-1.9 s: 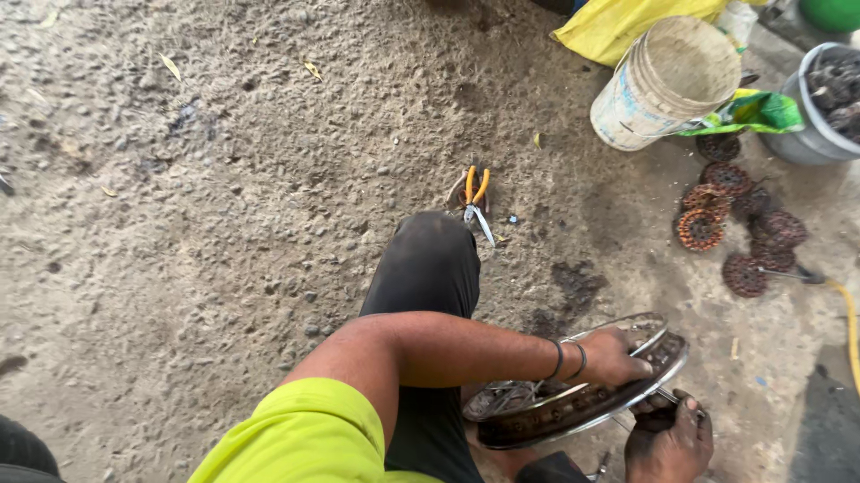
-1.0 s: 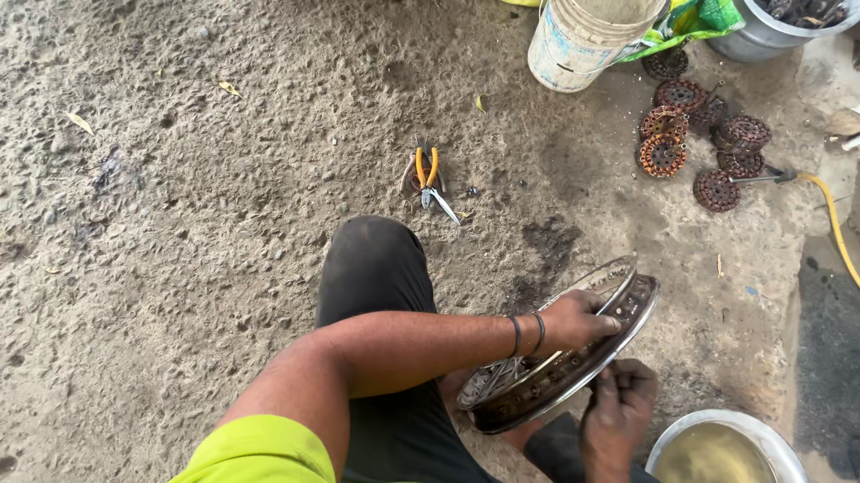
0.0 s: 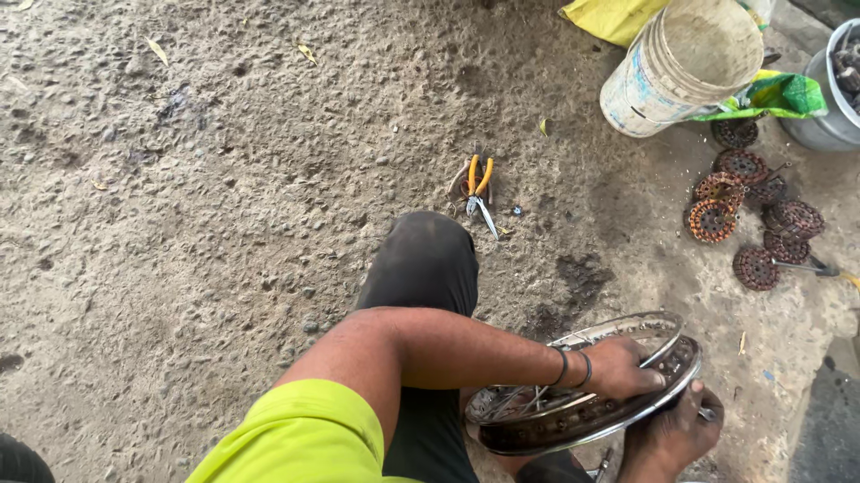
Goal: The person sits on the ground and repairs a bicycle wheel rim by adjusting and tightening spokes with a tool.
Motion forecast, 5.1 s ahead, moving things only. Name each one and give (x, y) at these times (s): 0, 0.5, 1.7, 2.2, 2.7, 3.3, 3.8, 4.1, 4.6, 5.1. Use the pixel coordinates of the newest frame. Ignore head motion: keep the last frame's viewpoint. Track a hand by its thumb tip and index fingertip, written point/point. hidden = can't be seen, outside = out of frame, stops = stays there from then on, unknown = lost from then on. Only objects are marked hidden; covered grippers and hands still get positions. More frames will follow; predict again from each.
slim metal spoke tool: (701, 412) hidden hidden hidden hidden hidden hidden hidden hidden (708, 449)
left hand: (659, 383)/(650, 381) (653, 385)/(647, 386) (660, 384)/(651, 383) (666, 380)/(664, 382) (663, 390)/(655, 383) (663, 387)/(656, 380) (664, 392)/(649, 338) (655, 399)/(627, 381) (598, 371)/(597, 372) (672, 425)/(678, 412)
right hand: (697, 388)/(695, 389) (623, 418)/(627, 403) (658, 414)/(646, 406) (701, 384)/(707, 376) (648, 420)/(656, 419) (715, 358)/(699, 350) (663, 360)/(652, 341) (664, 369)/(657, 352) (672, 397)/(670, 387) (745, 432)/(711, 400)

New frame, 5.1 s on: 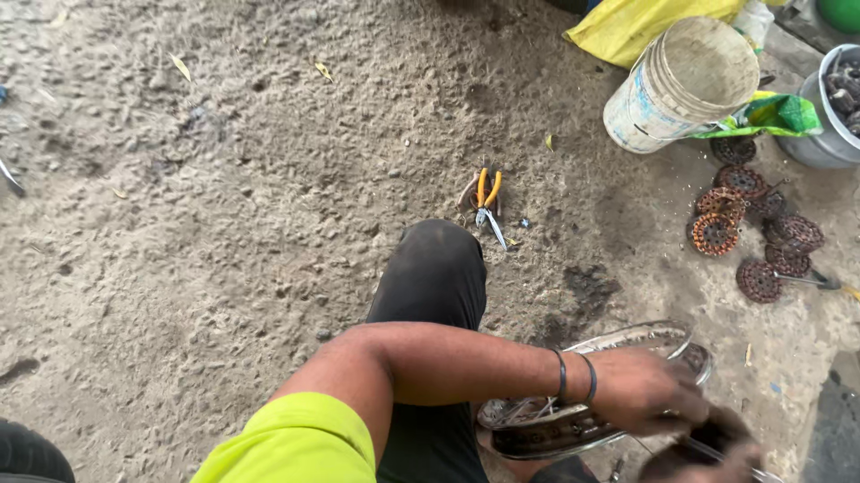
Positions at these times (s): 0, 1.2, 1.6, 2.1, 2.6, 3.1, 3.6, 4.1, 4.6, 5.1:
left hand: (684, 429)/(690, 416) (663, 396)/(671, 389) (663, 395)/(672, 391) (660, 399)/(675, 389) (660, 396)/(669, 394) (663, 400)/(669, 386) (657, 400)/(667, 392) (658, 399)/(676, 390) (657, 399)/(666, 389) (660, 398)/(666, 381)
right hand: (755, 439)/(720, 408) (669, 389)/(653, 372) (669, 380)/(656, 365) (661, 386)/(654, 371) (647, 390)/(647, 376) (641, 401)/(641, 385) (635, 398)/(641, 382) (648, 395)/(648, 380) (654, 400)/(650, 391) (652, 399)/(647, 391)

